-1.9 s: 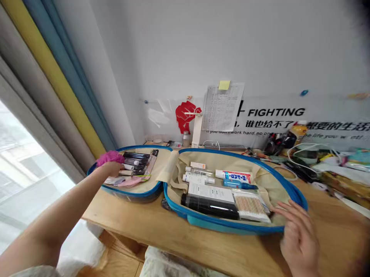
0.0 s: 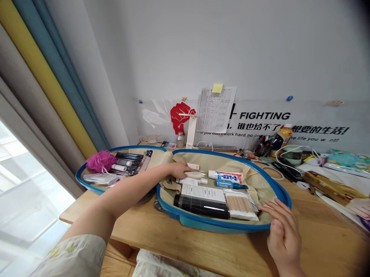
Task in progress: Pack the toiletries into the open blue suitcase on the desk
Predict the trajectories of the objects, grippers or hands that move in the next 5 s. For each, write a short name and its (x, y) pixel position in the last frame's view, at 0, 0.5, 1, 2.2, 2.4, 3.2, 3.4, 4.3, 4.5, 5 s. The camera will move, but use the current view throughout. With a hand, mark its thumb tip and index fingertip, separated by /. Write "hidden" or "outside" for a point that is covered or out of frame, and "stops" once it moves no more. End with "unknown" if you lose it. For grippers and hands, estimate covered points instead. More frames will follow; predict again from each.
small white-capped bottle: (124, 162) (124, 162) hidden (160, 144) (186, 160) (192, 168) stops
small white bottle: (119, 167) (119, 167) (119, 167) (119, 167) (119, 167) (119, 167) (119, 167) (120, 171) (130, 154) (192, 157)
left hand: (186, 177)/(193, 171) (178, 156)/(183, 153) (129, 164)/(129, 160) (157, 149)/(159, 143) (183, 164)/(185, 159) (191, 170)/(192, 166) (188, 163)/(192, 163) (127, 169)/(122, 167) (136, 154)/(131, 156) (196, 159)/(190, 157)

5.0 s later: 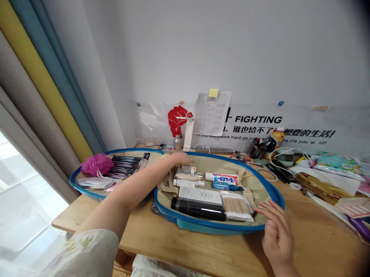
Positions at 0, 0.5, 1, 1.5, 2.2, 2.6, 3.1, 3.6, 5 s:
small white bottle: (190, 159) (190, 166) (186, 167) stops
tiny cosmetic jar: (136, 181) (136, 181) (136, 181) (136, 181) (136, 181) (136, 181) (136, 181) (137, 180) (210, 178)
left hand: (193, 161)/(187, 160) (191, 167)/(188, 164) (158, 150)/(155, 147) (145, 160)/(142, 157) (144, 166)/(141, 163) (142, 169)/(139, 166) (139, 178)/(136, 175) (140, 178)/(138, 174) (212, 184)/(211, 179)

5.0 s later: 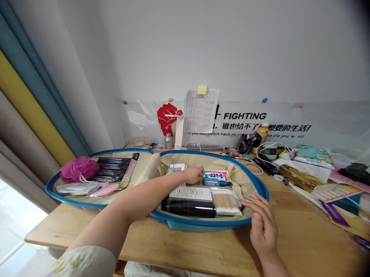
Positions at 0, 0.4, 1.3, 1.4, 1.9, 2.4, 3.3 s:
tiny cosmetic jar: (201, 175) (201, 177) (194, 180) (195, 180) (197, 180) (201, 182) (202, 183)
left hand: (203, 181)/(202, 176) (203, 181)/(201, 178) (188, 185)/(190, 181) (189, 185)/(191, 180) (191, 178)/(195, 177) (198, 184)/(201, 183) (204, 185)/(200, 180)

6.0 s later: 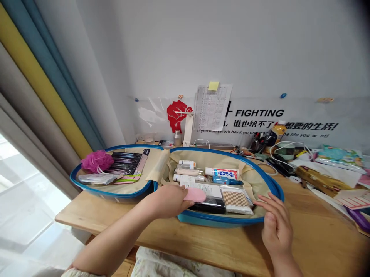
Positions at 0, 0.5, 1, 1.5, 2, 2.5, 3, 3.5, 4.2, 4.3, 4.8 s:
slim pink and green packet: (127, 182) (127, 182) (127, 182) (127, 182) (127, 182) (128, 181) (131, 177) (172, 165) (194, 185) stops
left hand: (190, 200)/(190, 191) (202, 204)/(206, 199) (194, 212)/(193, 215) (193, 204)/(203, 188) (187, 188)/(195, 177) (120, 186)/(127, 180) (128, 181)/(126, 182) (168, 166)/(174, 165) (186, 183)/(193, 179) (183, 174)/(189, 171) (126, 176)/(133, 174)

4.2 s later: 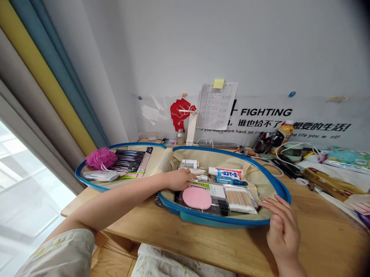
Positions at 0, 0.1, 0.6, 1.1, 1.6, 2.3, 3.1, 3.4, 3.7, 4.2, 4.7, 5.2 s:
slim pink and green packet: (132, 176) (132, 176) (135, 175) (134, 176) (169, 162) (197, 188) (193, 185) stops
slim pink and green packet: (136, 174) (136, 174) (136, 174) (136, 174) (136, 174) (136, 174) (136, 174) (136, 175) (139, 165) (197, 183) (201, 192) (199, 191)
left hand: (189, 182)/(196, 179) (185, 173)/(192, 170) (129, 174)/(135, 171) (128, 179)/(132, 175) (164, 169)/(167, 163) (190, 189)/(195, 185) (132, 173)/(137, 170) (130, 176)/(133, 174) (137, 169)/(136, 167) (184, 184)/(185, 179) (190, 194)/(193, 189) (192, 193)/(195, 189)

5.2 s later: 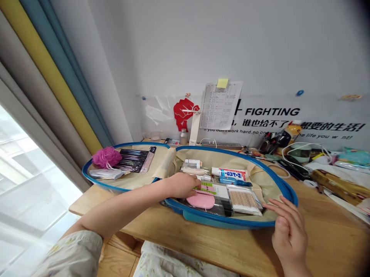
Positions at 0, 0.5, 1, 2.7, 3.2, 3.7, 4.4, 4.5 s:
magenta bath pouf: (106, 158) (106, 158) (113, 156) (249, 173) stops
white plastic packet: (107, 174) (107, 174) (107, 174) (107, 174) (109, 171) (141, 171) (224, 173) (225, 174)
left hand: (195, 193)/(199, 189) (141, 151)/(133, 143) (116, 150)/(112, 147) (175, 172)/(181, 164) (127, 171)/(123, 169) unknown

